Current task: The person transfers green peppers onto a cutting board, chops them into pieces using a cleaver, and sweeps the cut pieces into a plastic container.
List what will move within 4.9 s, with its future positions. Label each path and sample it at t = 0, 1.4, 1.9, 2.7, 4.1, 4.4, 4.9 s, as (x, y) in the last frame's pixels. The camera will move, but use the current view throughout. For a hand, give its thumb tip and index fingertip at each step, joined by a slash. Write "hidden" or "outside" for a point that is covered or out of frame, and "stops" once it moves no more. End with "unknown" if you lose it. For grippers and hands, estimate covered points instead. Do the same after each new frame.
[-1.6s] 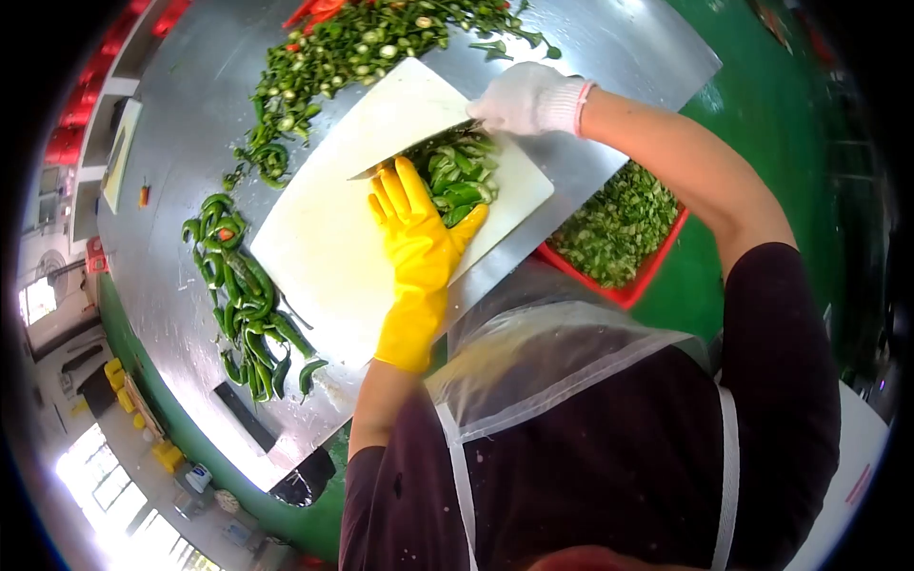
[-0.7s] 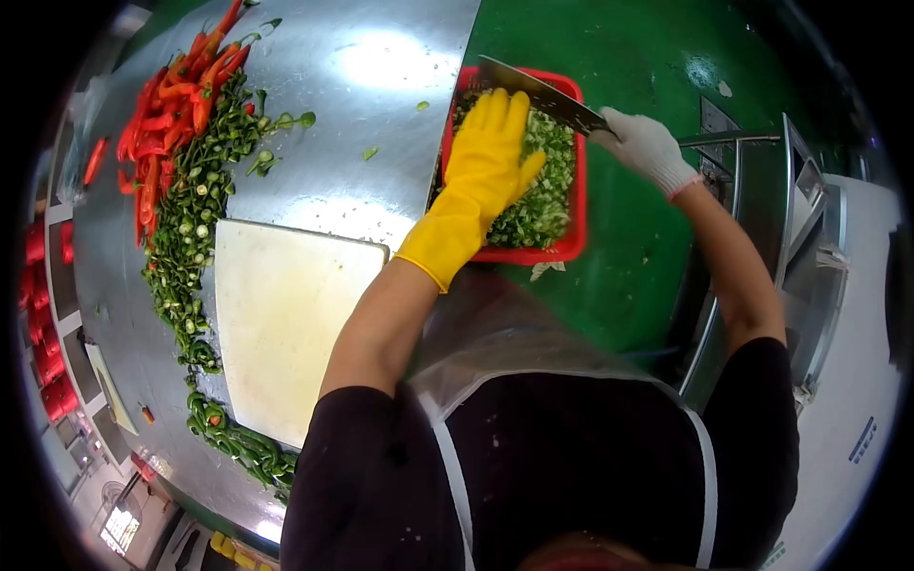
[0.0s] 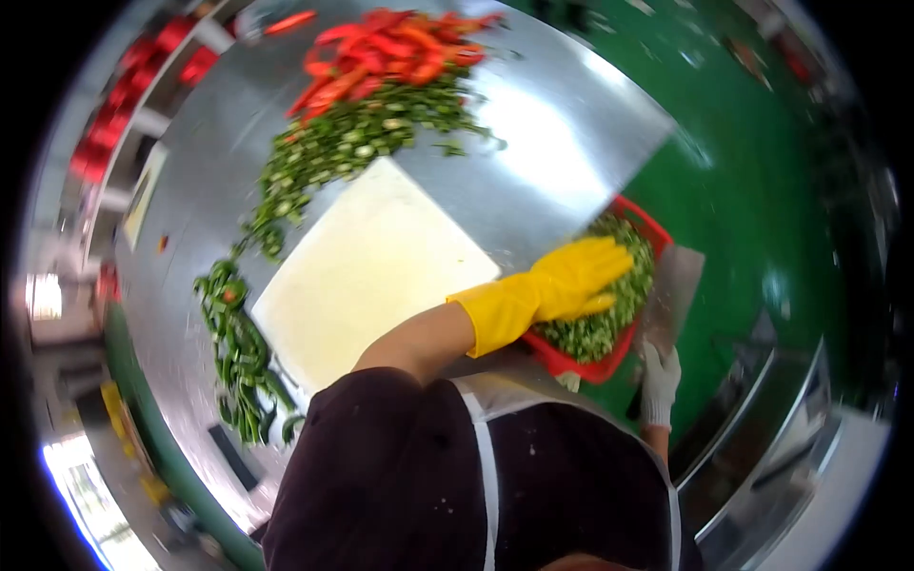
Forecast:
steel cleaver: (674, 297) (384, 243) (396, 237) (374, 253) (372, 248) stops
single long green pepper: hidden hidden hidden hidden (328, 304) (368, 316) (348, 340)
left hand: (608, 300)/(628, 261) (247, 334)/(229, 321) (230, 336)/(217, 320) (311, 322)/(260, 297) (318, 324)/(312, 309) (369, 328)/(359, 310) (309, 314)/(285, 289)
right hand: (649, 345)/(652, 338) (422, 292)/(439, 278) (441, 288)/(451, 265) (420, 303)/(436, 287) (415, 299)/(435, 287) stops

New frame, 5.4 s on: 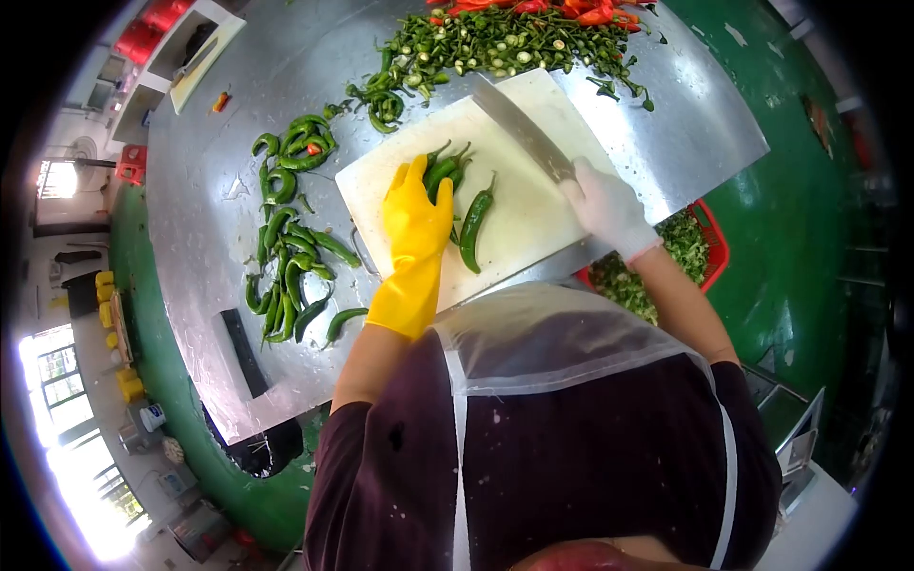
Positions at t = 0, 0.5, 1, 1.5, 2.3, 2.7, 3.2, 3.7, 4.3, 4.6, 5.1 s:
steel cleaver: (523, 130) (398, 114) (400, 115) (407, 134) (512, 65) (578, 167) (550, 183) (542, 114) (559, 151) (577, 169) (630, 237)
bunch of green peppers: (440, 177) (437, 183) (441, 184) (441, 186) (424, 188) (423, 196) (423, 196) (423, 196) (434, 186) (526, 200) (572, 234)
single long green pepper: (474, 227) (474, 227) (474, 227) (474, 227) (474, 227) (524, 204) (525, 200) (519, 191) (451, 187) (531, 212) (570, 246)
white cutting board: (477, 193) (477, 193) (477, 193) (477, 193) (477, 193) (477, 193) (477, 193) (477, 193) (477, 193) (484, 183) (519, 206)
left hand: (448, 182)/(425, 158) (447, 184)/(413, 163) (449, 189)/(414, 166) (447, 186)/(419, 165) (480, 216)/(467, 198) (531, 206)/(518, 206) (535, 196)/(516, 198) (523, 202)/(519, 184) (462, 187)/(402, 157) (540, 220)/(523, 155) (575, 256)/(589, 190)
right hand: (564, 185)/(578, 175) (448, 148)/(466, 139) (454, 148)/(470, 139) (459, 157)/(473, 149) (551, 114)/(568, 110) (614, 227)/(627, 218) (613, 230)/(618, 224) (595, 147)/(601, 141) (594, 197)/(608, 194) (606, 224)/(620, 225) (636, 296)/(640, 294)

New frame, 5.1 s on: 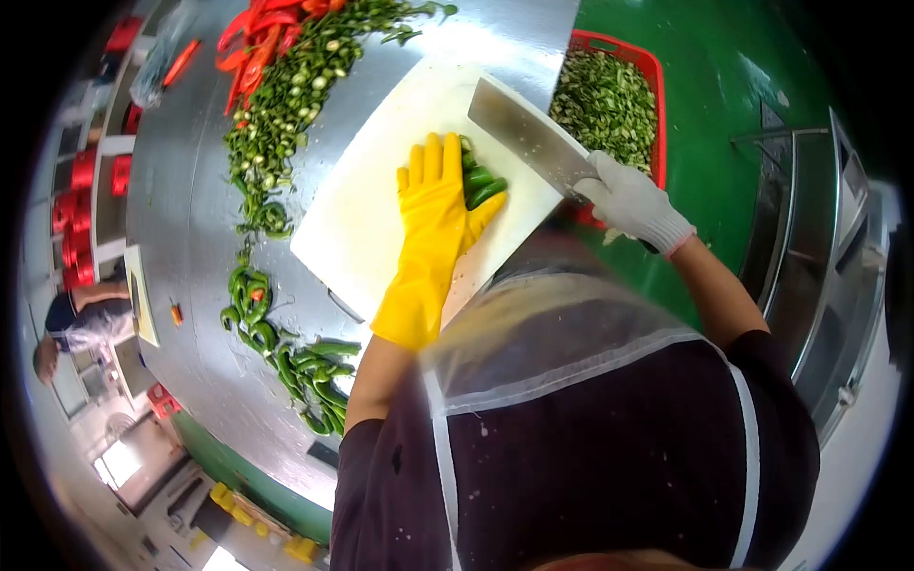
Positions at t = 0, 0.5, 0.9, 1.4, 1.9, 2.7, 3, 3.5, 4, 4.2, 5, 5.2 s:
steel cleaver: (528, 137) (548, 170) (539, 180) (531, 174) (544, 172) (529, 164) (540, 172) (523, 160) (511, 146) (509, 153) (454, 170) (441, 163)
bunch of green peppers: (477, 183) (479, 179) (477, 179) (476, 175) (480, 174) (477, 171) (480, 173) (478, 172) (478, 172) (479, 173) (455, 177) (456, 173)
single long green pepper: (487, 193) (495, 197) (493, 197) (490, 195) (497, 197) (491, 193) (499, 195) (496, 195) (498, 195) (501, 196) (499, 208) (493, 203)
left hand: (498, 197)/(453, 136) (472, 180)/(468, 156) (474, 178)/(468, 164) (475, 179)/(470, 165) (476, 178)/(469, 167) (475, 178)/(468, 166) (477, 179)/(471, 170) (476, 181)/(470, 168) (476, 181)/(471, 167) (480, 182)/(458, 154) (488, 191)/(415, 155) (479, 185)/(412, 155)
right hand: (580, 184)/(587, 175) (565, 226)/(560, 220) (552, 237)/(545, 226) (543, 231)/(538, 222) (558, 226)/(557, 219) (539, 227)/(539, 216) (550, 232)/(548, 220) (535, 220)/(533, 209) (532, 195)/(533, 195) (536, 198)/(533, 205) (498, 227)/(518, 217) (496, 225)/(509, 200)

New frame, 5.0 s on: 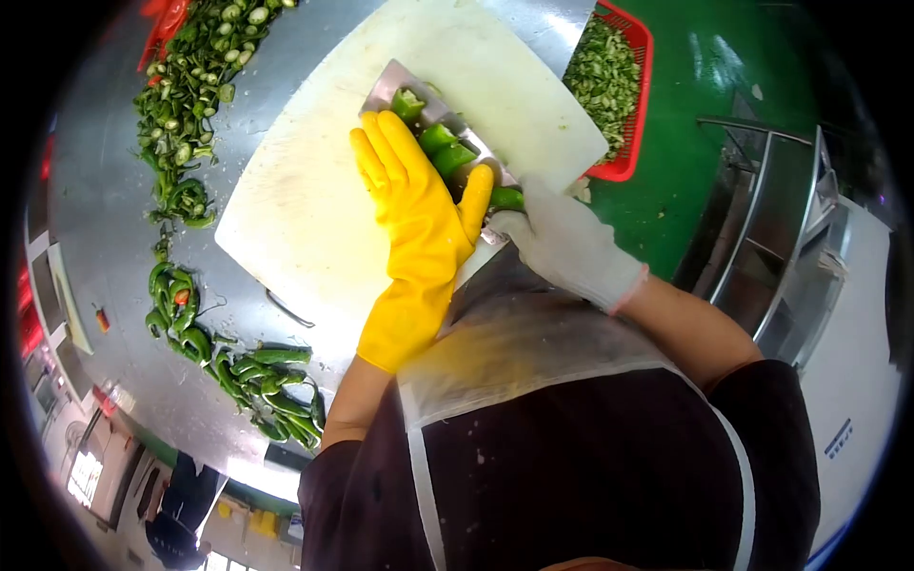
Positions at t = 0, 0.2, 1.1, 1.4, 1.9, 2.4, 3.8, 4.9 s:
steel cleaver: (440, 140) (420, 129) (415, 83) (346, 174) (358, 153) (341, 170) (325, 157) (319, 198)
bunch of green peppers: (444, 151) (444, 147) (460, 155) (392, 189) (385, 203) (393, 217) (379, 187) (360, 207)
left hand: (487, 175)/(393, 118) (476, 166)/(387, 118) (496, 180)/(407, 120) (423, 185)/(328, 191) (417, 208)/(362, 193) (413, 221)/(346, 190) (364, 193)/(346, 188) (339, 245)/(324, 248)
right hand: (498, 223)/(518, 208) (491, 217)/(506, 183) (529, 94)/(532, 72) (461, 146)/(449, 126) (502, 143)/(491, 109) (437, 113)/(427, 97) (439, 150)/(433, 128) (446, 180)/(452, 152)

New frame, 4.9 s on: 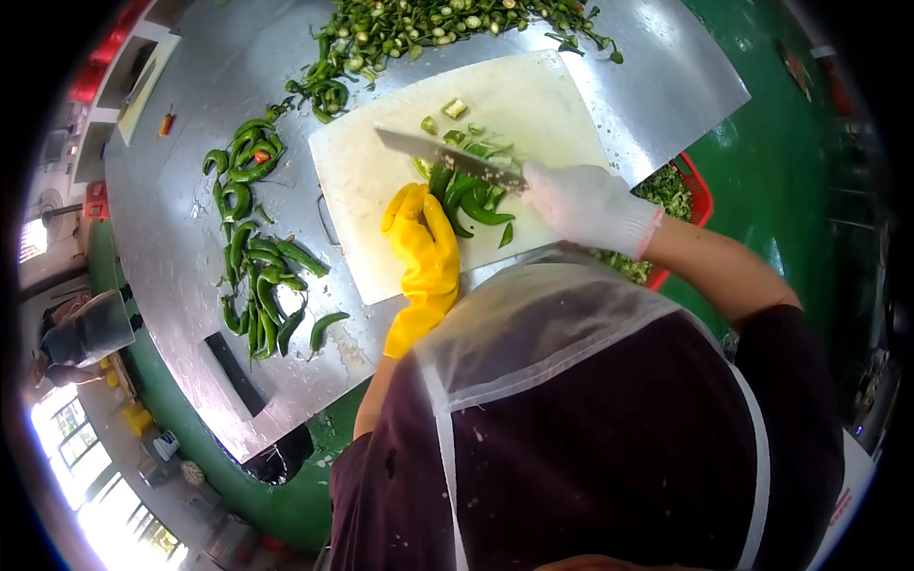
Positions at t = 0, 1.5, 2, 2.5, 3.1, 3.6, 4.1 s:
steel cleaver: (450, 157) (474, 196) (437, 182) (435, 178) stops
bunch of green peppers: (466, 183) (464, 168) (441, 165) stops
left hand: (433, 197)/(425, 189) (469, 225)/(461, 223) (479, 227)/(453, 219) (487, 216)/(458, 201) (501, 223)/(464, 202) (476, 225)/(457, 210) (491, 216)/(465, 204)
right hand: (532, 198)/(543, 187) (552, 210)/(555, 195) (511, 191)/(513, 168) (510, 191)/(511, 167) (511, 188)/(509, 164) (503, 186)/(497, 158) (509, 189)/(493, 153)

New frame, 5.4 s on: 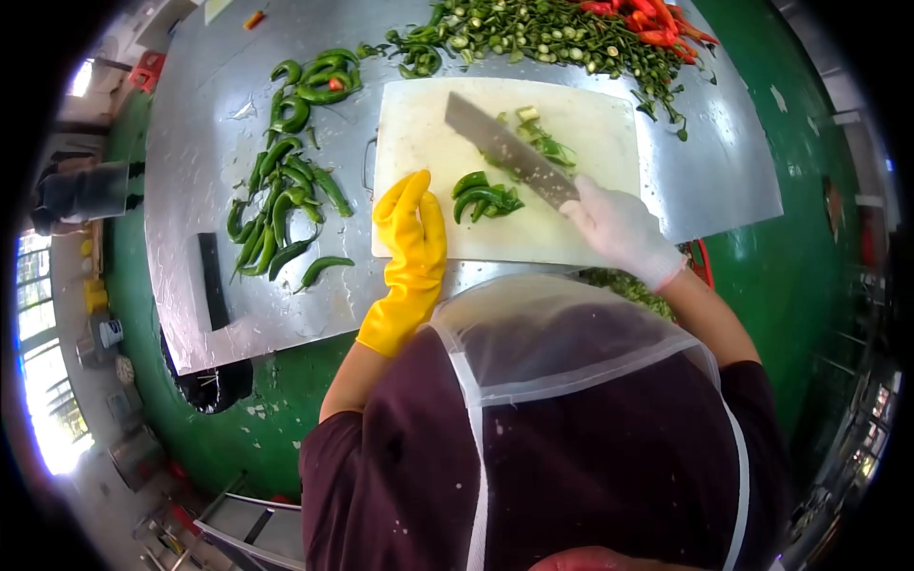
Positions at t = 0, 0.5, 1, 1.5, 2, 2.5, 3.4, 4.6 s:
steel cleaver: (508, 148) (486, 178) (473, 149) (450, 171) (446, 196) (559, 101) (591, 151) (699, 245)
bunch of green peppers: (503, 174) (514, 159) (511, 161) (516, 162) (512, 162) (510, 158) (604, 195) hidden
left hand: (434, 198)/(429, 178) (471, 179)/(468, 178) (451, 193)/(447, 186) (470, 199)/(466, 199) (452, 218)/(449, 206) (497, 221)/(458, 140) (602, 228)/(596, 156) (536, 221)/(541, 181)
right hand: (565, 204)/(580, 198) (551, 225)/(563, 218) (531, 203)/(548, 195) (515, 215)/(525, 207) (520, 227)/(528, 219) (611, 143)/(622, 143) (648, 173)/(655, 167) (686, 281)/(684, 278)

